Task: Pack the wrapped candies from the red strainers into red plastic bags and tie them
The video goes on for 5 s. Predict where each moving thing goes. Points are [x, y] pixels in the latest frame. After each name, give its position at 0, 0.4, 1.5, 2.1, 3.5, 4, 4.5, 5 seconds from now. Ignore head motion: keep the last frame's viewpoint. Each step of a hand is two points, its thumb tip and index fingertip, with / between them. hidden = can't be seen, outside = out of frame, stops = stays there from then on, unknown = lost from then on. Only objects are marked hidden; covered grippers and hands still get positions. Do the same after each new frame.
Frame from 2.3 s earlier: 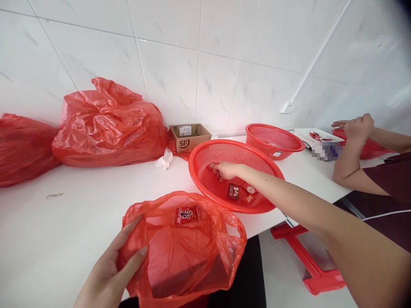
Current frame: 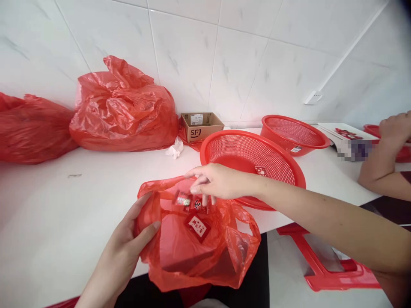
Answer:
red plastic carrier bag: [196, 235] [187, 238] [183, 237] [182, 237] [152, 237] [164, 210] [166, 191] [169, 188]
small red wrapped candy: [183, 200] [155, 237] hidden hidden hidden hidden hidden hidden
dark wrapped candy: [244, 186] [244, 186] [155, 243] [155, 243] hidden hidden hidden hidden
left hand: [160, 214]/[152, 193] [150, 226]/[141, 202] [150, 224]/[143, 198] [155, 223]/[145, 198] outside/[27, 181] [173, 138]/[170, 157] [171, 169]/[172, 173] [149, 167]/[172, 148]
right hand: [194, 185]/[184, 177] [249, 192]/[240, 187] [257, 192]/[251, 176] [262, 199]/[262, 191] [241, 148]/[240, 139] [149, 131]/[148, 115] [176, 141]/[167, 131] [178, 149]/[175, 160]

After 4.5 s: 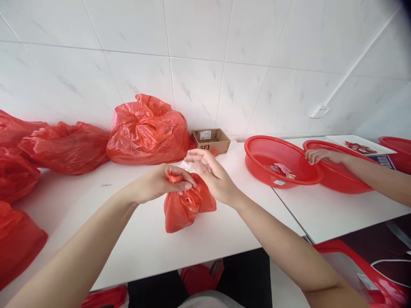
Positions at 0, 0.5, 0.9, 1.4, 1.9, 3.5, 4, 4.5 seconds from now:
red plastic carrier bag: [187, 204] [187, 200] [197, 197] [195, 203] [194, 191] hidden hidden hidden
left hand: [190, 186]/[190, 189] [172, 183]/[189, 167] [184, 195]/[193, 204] [198, 177]/[193, 188] [193, 187]/[193, 185] unknown
right hand: [195, 167]/[188, 159] [194, 169]/[192, 177] [202, 164]/[205, 170] [195, 167]/[194, 168] [200, 184]/[196, 176] [199, 215]/[198, 221] stops

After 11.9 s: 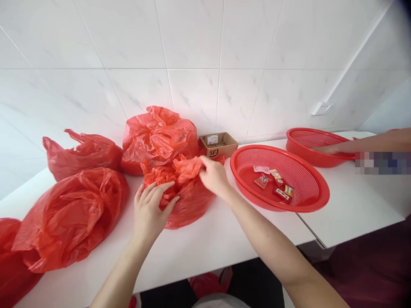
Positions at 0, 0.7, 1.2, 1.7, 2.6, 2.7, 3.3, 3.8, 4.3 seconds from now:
red plastic carrier bag: [188, 169] [228, 145] [314, 180] [227, 248] [210, 223] [210, 223] [218, 264] [224, 240] [223, 242]
red bag stuffed with crumpled bags: [180, 193] [196, 177] [204, 165] stops
pink wrapped candy: [261, 169] [261, 169] [261, 169] [261, 169] [261, 169] [261, 169] [261, 169] [258, 167] [252, 180]
red candy packet: [262, 181] [262, 181] [262, 181] [262, 181] [262, 181] [262, 181] [262, 181] [265, 177] [270, 171]
left hand: [176, 196]/[173, 182] [212, 184]/[211, 179] [222, 172]/[219, 167] [205, 238]/[211, 246] [177, 230]/[175, 230] [173, 238]/[164, 225] [188, 226]/[186, 229] [201, 227]/[191, 208] [207, 235]/[201, 222]
right hand: [194, 175]/[189, 173] [234, 130]/[217, 120] [399, 161]/[373, 137] [246, 197]/[236, 193] [247, 218]/[249, 206] [251, 215]/[252, 204] [258, 203]/[246, 192] [258, 175]/[257, 172] [255, 185]/[250, 179]

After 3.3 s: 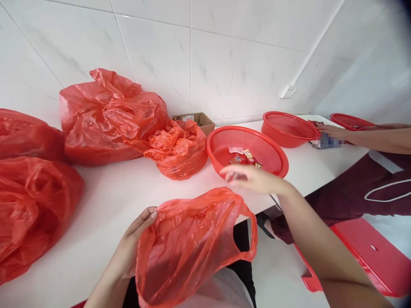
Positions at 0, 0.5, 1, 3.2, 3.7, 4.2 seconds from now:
red plastic carrier bag: [193, 244] [199, 221] [199, 222] hidden [197, 217] [197, 218]
pink wrapped candy: [236, 150] [233, 148] [228, 158] hidden [212, 204] [212, 204]
red candy packet: [236, 159] [239, 155] [243, 150] hidden [199, 224] [199, 224]
yellow wrapped candy: [258, 167] [258, 167] hidden [203, 196] [195, 199] [195, 199]
left hand: [159, 214]/[158, 217] [174, 213]/[163, 195] [182, 219]/[176, 207] unknown
right hand: [232, 182]/[220, 172] [233, 156]/[231, 154] [229, 165]/[224, 159] [205, 201]/[185, 191] [241, 155]/[237, 144] unknown

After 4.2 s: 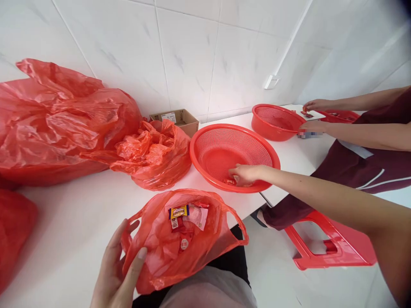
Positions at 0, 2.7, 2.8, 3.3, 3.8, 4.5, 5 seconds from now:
red plastic carrier bag: [180, 238] [128, 264] [114, 268] [94, 280] [119, 251] [159, 221] [155, 262]
left hand: [144, 244]/[128, 220] outside unknown

